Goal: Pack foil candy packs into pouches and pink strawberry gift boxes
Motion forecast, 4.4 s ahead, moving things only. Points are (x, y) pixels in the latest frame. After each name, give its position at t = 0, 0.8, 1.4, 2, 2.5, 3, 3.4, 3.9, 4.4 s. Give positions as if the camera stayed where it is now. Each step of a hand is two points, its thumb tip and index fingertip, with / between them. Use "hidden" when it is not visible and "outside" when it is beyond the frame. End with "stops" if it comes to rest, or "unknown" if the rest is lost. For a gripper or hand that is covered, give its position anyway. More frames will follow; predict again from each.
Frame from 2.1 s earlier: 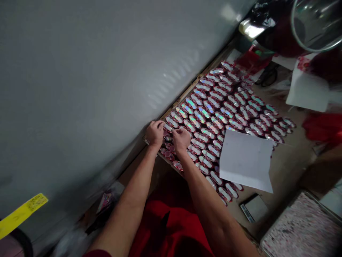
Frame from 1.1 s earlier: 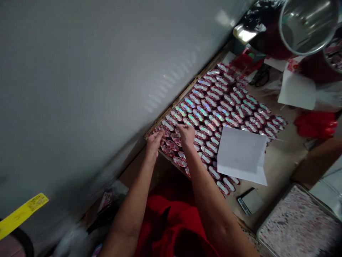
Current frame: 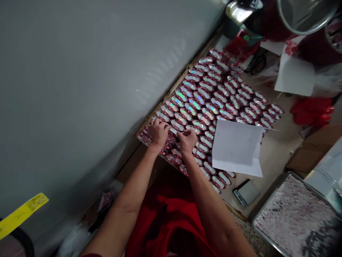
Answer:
white sticker backing sheet: (237, 147) (237, 147) (232, 153) (225, 157) (223, 155) (236, 130) (231, 131) stops
small holographic sticker: hidden hidden hidden hidden hidden (268, 149) (218, 154) (178, 152) (169, 137)
left hand: (169, 126)/(167, 126) (189, 115)/(185, 116) (250, 138)/(242, 134) (249, 140)/(242, 140) (244, 139)/(241, 140) (243, 123)/(234, 128) (215, 148)/(207, 147) (171, 147)/(171, 147) (165, 132)/(164, 133)
right hand: (179, 132)/(183, 133) (190, 139)/(192, 136) (255, 139)/(253, 139) (252, 139)/(247, 130) (258, 148)/(253, 148) (279, 157)/(268, 158) (228, 157)/(223, 157) (184, 153)/(183, 154) (174, 140)/(173, 141)

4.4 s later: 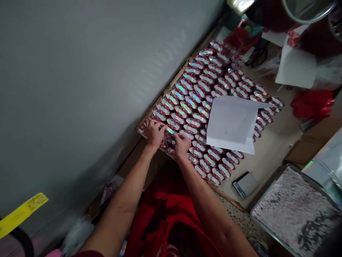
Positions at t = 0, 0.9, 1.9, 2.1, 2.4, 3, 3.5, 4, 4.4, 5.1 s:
white sticker backing sheet: (232, 124) (232, 124) (232, 124) (232, 124) (232, 124) (232, 124) (232, 124) (232, 136) (228, 141) (221, 143)
left hand: (165, 126)/(165, 126) (163, 124)/(161, 120) (160, 134)/(159, 136) (160, 133)/(159, 133) (160, 133)/(160, 133) (160, 131)/(152, 125) (207, 104)/(206, 94) (240, 119)/(239, 111) (255, 118)/(246, 119) (258, 126)/(250, 127)
right hand: (175, 133)/(174, 134) (175, 133)/(179, 137) (167, 140)/(176, 140) (168, 137)/(175, 138) (170, 138)/(175, 137) (170, 138)/(176, 135) (246, 118)/(237, 130) (254, 114)/(256, 116) (270, 123)/(274, 119) (264, 136)/(256, 130)

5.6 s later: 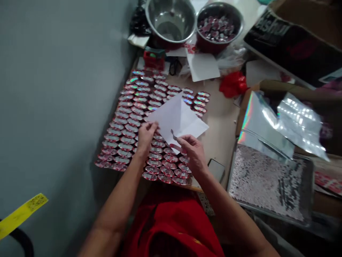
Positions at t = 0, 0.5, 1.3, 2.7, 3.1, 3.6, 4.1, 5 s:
white sticker backing sheet: (176, 121) (180, 126) (180, 126) (180, 126) (180, 126) (180, 126) (180, 126) (186, 132)
small holographic sticker: (174, 135) (132, 156) (109, 153) (99, 155) (99, 155) (99, 155) hidden hidden
small holographic sticker: (175, 147) hidden hidden hidden (104, 162) (106, 159) (107, 157) hidden
left hand: (160, 120)/(161, 124) (131, 154)/(132, 155) (105, 149)/(107, 149) (100, 164)/(105, 165) (98, 160)/(100, 160) (100, 157)/(103, 156) (99, 156)/(100, 155) (173, 142)/(173, 138)
right hand: (178, 139)/(179, 141) (138, 158)/(143, 158) (113, 153)/(116, 153) unknown

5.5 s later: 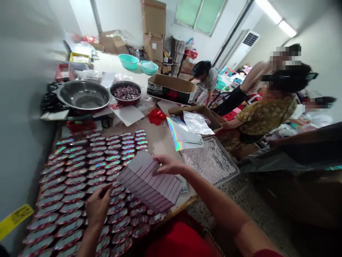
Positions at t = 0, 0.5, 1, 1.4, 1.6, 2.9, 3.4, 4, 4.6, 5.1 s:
white sticker backing sheet: (149, 182) (204, 96) (197, 123) stops
holographic sticker sheet: (183, 133) (183, 133) (185, 133) (183, 132) (182, 133) (132, 182) (132, 191) (150, 191) (166, 188) (174, 187)
left hand: (112, 187)/(111, 186) (170, 136)/(166, 136) (174, 133)/(171, 131) (167, 135)/(167, 132) (166, 134)/(166, 131) (113, 227)/(109, 230) (91, 199)/(79, 201) (158, 160)/(154, 167) (172, 169)/(171, 167) (170, 161)/(168, 162)
right hand: (153, 179)/(151, 171) (214, 111)/(215, 111) (211, 124)/(217, 123) (201, 130)/(200, 131) (194, 128)/(193, 130) (146, 147)/(148, 149) (144, 160)/(147, 162) (163, 166)/(159, 164) (178, 168)/(179, 169) (175, 157)/(172, 159)

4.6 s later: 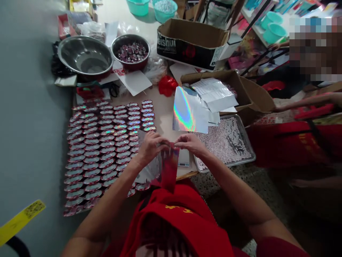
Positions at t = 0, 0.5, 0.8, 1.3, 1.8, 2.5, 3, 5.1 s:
holographic sticker sheet: (159, 161) (165, 162) (161, 161) (164, 164) (165, 166) (165, 163) (162, 159) (166, 153)
left hand: (169, 144)/(169, 142) (170, 136)/(168, 137) (168, 134)/(167, 138) (162, 139)/(163, 140) (159, 143)/(158, 144) (150, 143)/(150, 144) (145, 143)/(145, 143) (136, 142)/(135, 144)
right hand: (174, 145)/(175, 146) (176, 133)/(173, 134) (174, 134)/(172, 134) (168, 136)/(165, 138) (163, 139)/(161, 142) (158, 138)/(157, 141) (149, 140)/(149, 142) (143, 136)/(144, 139)

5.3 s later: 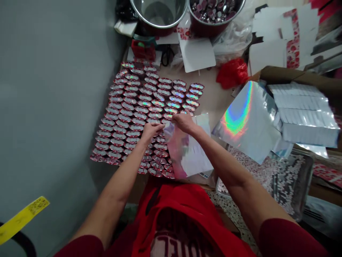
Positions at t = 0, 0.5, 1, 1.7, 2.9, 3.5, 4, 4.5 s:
holographic sticker sheet: (189, 146) (187, 143) (187, 145) (188, 137) stops
small holographic sticker: hidden hidden hidden (149, 141) (119, 169) (114, 162) (114, 161) (111, 163)
left hand: (167, 125)/(163, 127) (163, 125)/(160, 128) (161, 126)/(159, 128) (150, 125)/(148, 123) (112, 168)/(114, 169) (107, 161)/(108, 161) (107, 160)/(109, 162) (105, 165)/(103, 165)
right hand: (175, 121)/(173, 124) (164, 127)/(161, 126) (165, 133)/(160, 129) (152, 146)/(159, 147) (120, 171)/(126, 171) (118, 161)/(122, 163) (119, 161)/(122, 163) (116, 160)/(120, 165)

